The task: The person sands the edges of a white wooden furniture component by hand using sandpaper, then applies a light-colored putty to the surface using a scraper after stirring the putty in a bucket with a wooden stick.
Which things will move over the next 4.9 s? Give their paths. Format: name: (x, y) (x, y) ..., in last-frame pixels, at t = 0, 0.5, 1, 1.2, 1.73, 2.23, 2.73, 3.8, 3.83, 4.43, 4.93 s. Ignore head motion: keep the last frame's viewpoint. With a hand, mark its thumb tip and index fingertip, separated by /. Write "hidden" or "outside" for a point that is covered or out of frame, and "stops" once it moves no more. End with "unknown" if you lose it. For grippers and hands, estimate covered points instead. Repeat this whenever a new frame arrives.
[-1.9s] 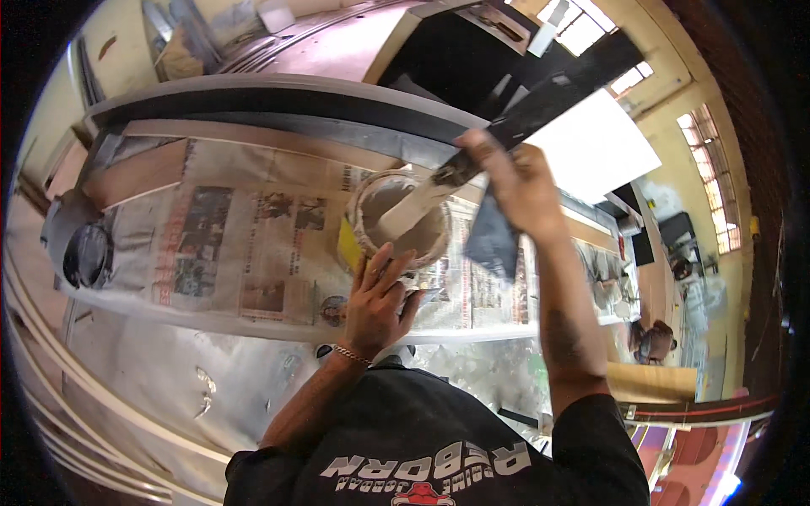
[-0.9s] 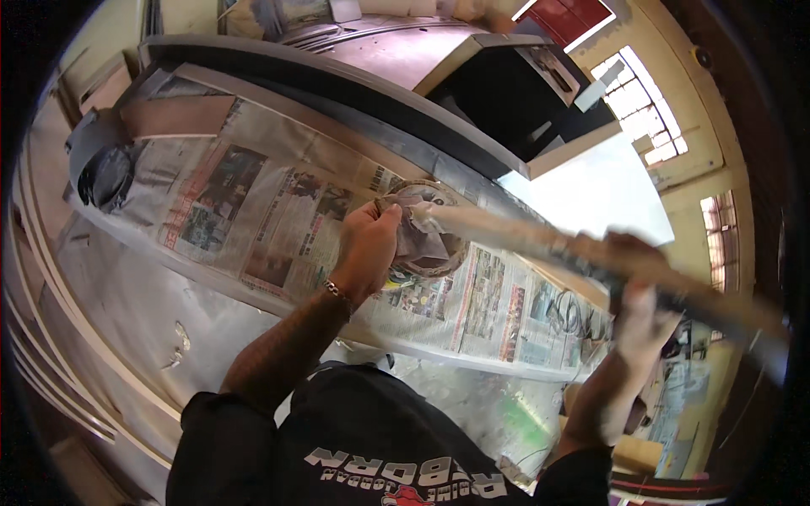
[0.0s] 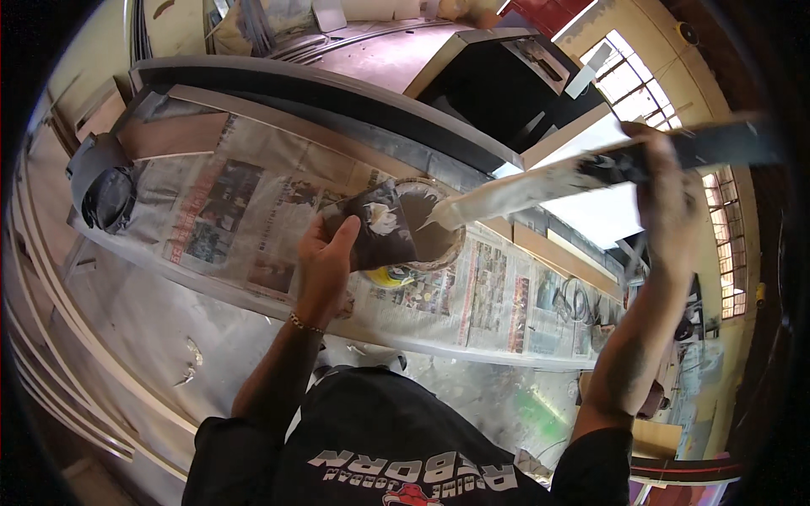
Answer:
long black-faced wooden stirring stick: (595, 168) (464, 135) stops
dark square metal scraper: (373, 228) (338, 262) (453, 335) (431, 324) (508, 290) (541, 261) (479, 296) (465, 282) (466, 279) (442, 280) (459, 288)
blue-gray square metal scraper: (637, 259) (476, 270) (514, 344) (548, 327) (535, 326) (561, 289) (624, 197) (623, 181) (623, 179) (590, 136) (591, 178)
left hand: (354, 214)/(360, 206) (321, 285)/(328, 263) (424, 360)/(457, 353) (414, 345)/(431, 339) (510, 260)/(513, 258) (547, 249)/(542, 246) (484, 279)/(476, 268) (473, 262)/(461, 248) (473, 261)/(462, 249) (442, 260)/(435, 248) (461, 273)/(453, 258)
right hand: (649, 135)/(624, 141) (488, 252)/(483, 224) (521, 330)/(504, 315) (563, 341)/(564, 315) (533, 353)/(537, 327) (565, 299)/(557, 286) (618, 202)/(627, 194) (618, 187)/(628, 180) (617, 185)/(627, 178) (580, 140)/(599, 139) (589, 178)/(603, 175)

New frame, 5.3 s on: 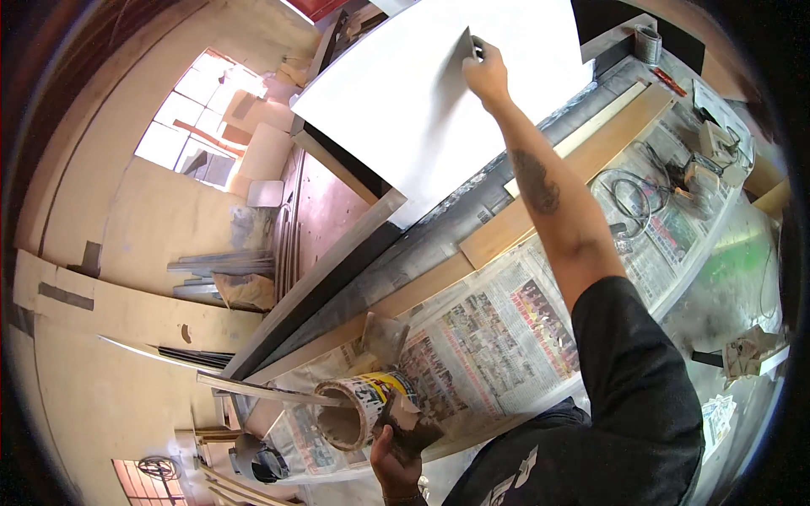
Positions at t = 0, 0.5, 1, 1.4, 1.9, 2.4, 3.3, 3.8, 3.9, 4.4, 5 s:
dark square metal scraper: (409, 426) (392, 421) (398, 378) (454, 330) (422, 415) (427, 405) (412, 422) (391, 401) (407, 403) (466, 316) (420, 412)
blue-gray square metal scraper: (470, 47) (349, 174) (458, 371) (523, 273) (475, 54) (488, 48) (360, 146) (366, 287) (401, 375) (520, 311) (467, 81)
left hand: (384, 427)/(387, 407) (370, 423)/(373, 403) (379, 382)/(391, 370) (443, 351)/(458, 326) (420, 425)/(422, 402) (422, 418)/(424, 395) (411, 431)/(415, 408) (373, 412)/(377, 394) (393, 398)/(399, 377) (476, 339)/(484, 321) (421, 425)/(422, 399)
right hand: (470, 54)/(474, 35) (361, 184)/(352, 155) (483, 381)/(454, 375) (541, 266)/(516, 247) (475, 70)/(479, 46) (495, 63)/(491, 38) (370, 161)/(368, 128) (404, 311)/(368, 286) (447, 384)/(404, 384) (539, 294)/(520, 289) (470, 97)/(478, 68)

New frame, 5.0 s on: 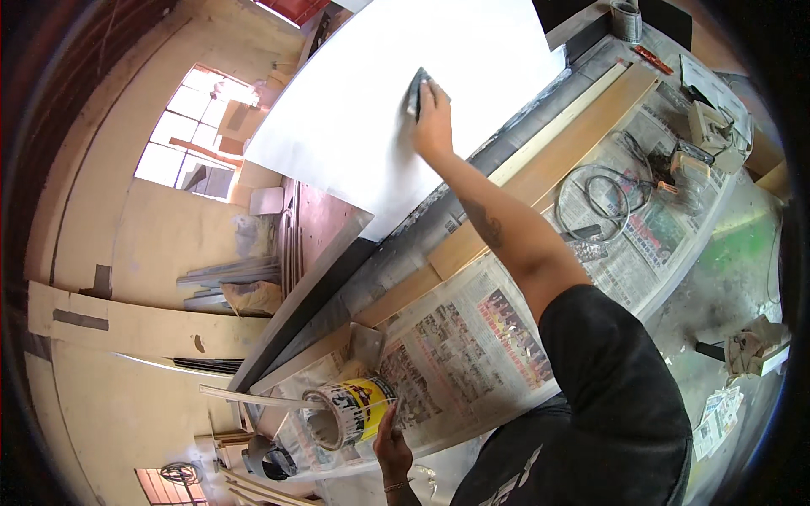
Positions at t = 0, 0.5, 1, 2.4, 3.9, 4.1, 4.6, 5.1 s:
dark square metal scraper: (394, 417) (396, 410) (393, 412) (425, 353) (392, 419) (389, 421) (385, 417) (403, 436)
blue-gray square metal scraper: (418, 94) (431, 74) (373, 127) (462, 357) (410, 111) (382, 140) (340, 206) (409, 459)
left hand: (395, 428)/(394, 405) (391, 426)/(391, 401) (386, 425)/(390, 402) (423, 375)/(426, 361) (390, 429)/(392, 403) (387, 432)/(389, 406) (383, 440)/(375, 420) (387, 449)/(396, 440)
right hand: (423, 109)/(427, 77) (437, 88)/(432, 60) (383, 142)/(376, 111) (477, 335)/(464, 329) (422, 128)/(414, 98) (394, 155)/(386, 125) (347, 216)/(337, 190) (433, 464)/(404, 469)

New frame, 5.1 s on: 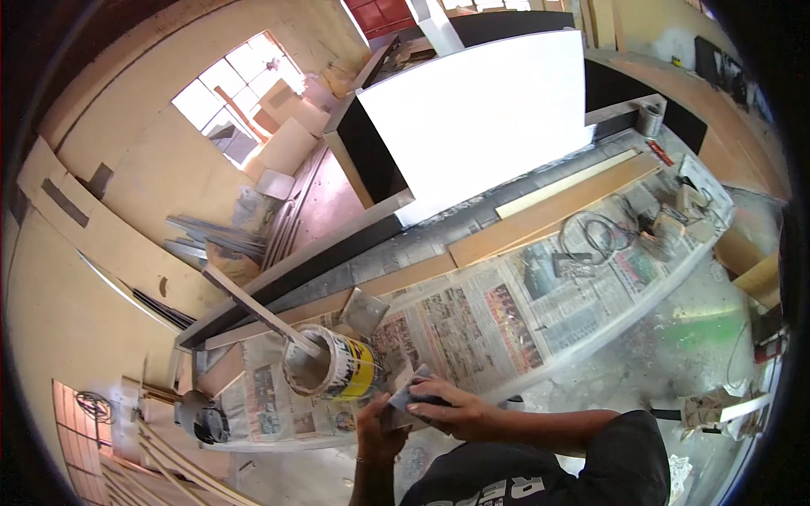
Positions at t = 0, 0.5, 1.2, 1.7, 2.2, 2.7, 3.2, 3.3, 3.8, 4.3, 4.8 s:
long black-faced wooden stirring stick: (259, 311) (259, 311) (259, 311) (259, 311) (259, 311) (259, 311) (259, 311) (259, 311) (259, 311) (270, 299) (277, 312)
dark square metal scraper: (399, 386) (359, 452) outside outside outside outside outside outside outside (343, 492) (355, 454)
blue-gray square metal scraper: (413, 397) (402, 464) (358, 503) outside (376, 503) outside outside (365, 497) (336, 366) (324, 324) (319, 364)
left hand: (378, 398)/(391, 389) (339, 448)/(343, 434) outside outside outside outside outside outside outside (354, 399)/(348, 401) (366, 409)/(363, 413)
right hand: (432, 411)/(410, 403) (425, 475)/(395, 466) (373, 501)/(355, 501) outside (366, 500)/(369, 504) outside outside/(368, 505) (365, 499)/(365, 492) (292, 347)/(302, 343) (275, 324)/(286, 314) (294, 340)/(290, 331)

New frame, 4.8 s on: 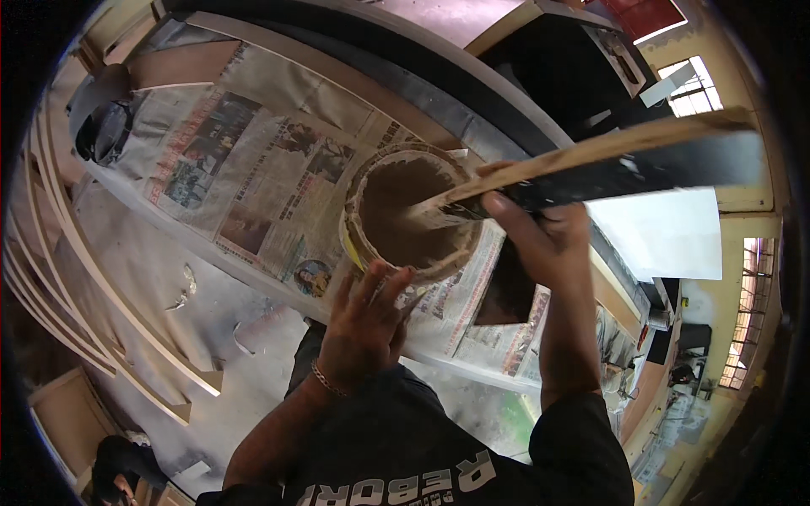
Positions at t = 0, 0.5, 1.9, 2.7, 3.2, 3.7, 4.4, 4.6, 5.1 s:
long black-faced wooden stirring stick: (570, 177) (533, 171) (627, 187) (557, 390) (660, 332) (624, 117) (496, 83) stops
dark square metal scraper: (325, 357) (410, 322) (413, 334) (396, 224) (416, 234) (299, 259) (498, 410) (509, 417) (402, 395)
blue-gray square metal scraper: (509, 288) (520, 275) (709, 334) outside (692, 469) (637, 245) (454, 428) (480, 434) (491, 457)
left hand: (398, 318)/(390, 318) (399, 330)/(389, 330) (403, 335)/(401, 323) (359, 180)/(376, 178) (395, 190)/(406, 186) (269, 256)/(283, 231) (458, 438)/(498, 449) (469, 449)/(510, 454) (382, 384)/(401, 374)
right hand: (490, 199)/(485, 171) (501, 205)/(500, 159) unknown

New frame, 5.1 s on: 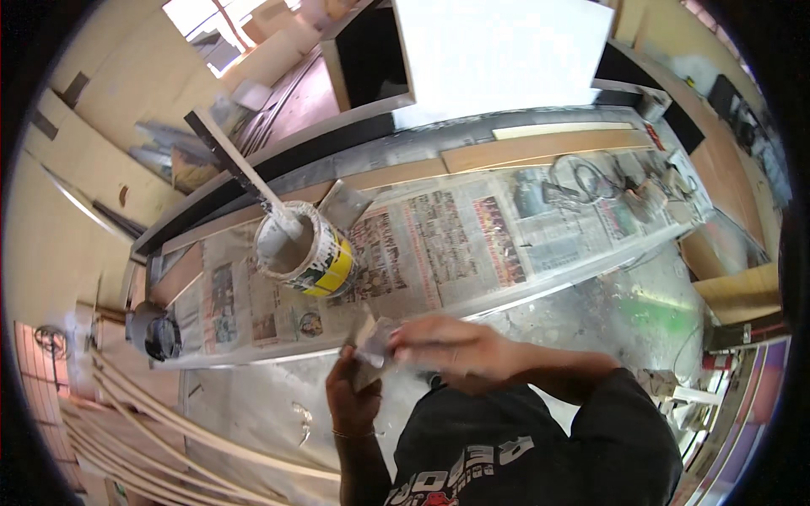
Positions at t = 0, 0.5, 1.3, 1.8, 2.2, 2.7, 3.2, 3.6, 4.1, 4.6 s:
dark square metal scraper: (368, 352) (377, 347) (407, 242) (397, 306) (399, 289) (389, 287) (365, 284) (365, 265) (434, 203) (435, 191)
blue-gray square metal scraper: (380, 342) (479, 337) (524, 145) (521, 65) (526, 67) (496, 60) (436, 66) (388, 112) (484, 224) (529, 171)
left hand: (340, 349)/(353, 336) (353, 349)/(362, 328) (399, 233)/(398, 220) (379, 296)/(380, 290) (381, 282)/(382, 273) (370, 280)/(376, 272) (342, 278)/(348, 268) (342, 258)/(351, 246) (421, 189)/(420, 183) (424, 181)/(427, 167)
right hand: (432, 363)/(400, 353) (505, 348)/(477, 339) (543, 156)/(527, 143) (512, 73)/(526, 60) (524, 76)/(530, 60) (491, 68)/(505, 54) (432, 75)/(448, 57) (398, 131)/(393, 102) (505, 239)/(486, 221) (544, 176)/(523, 168)

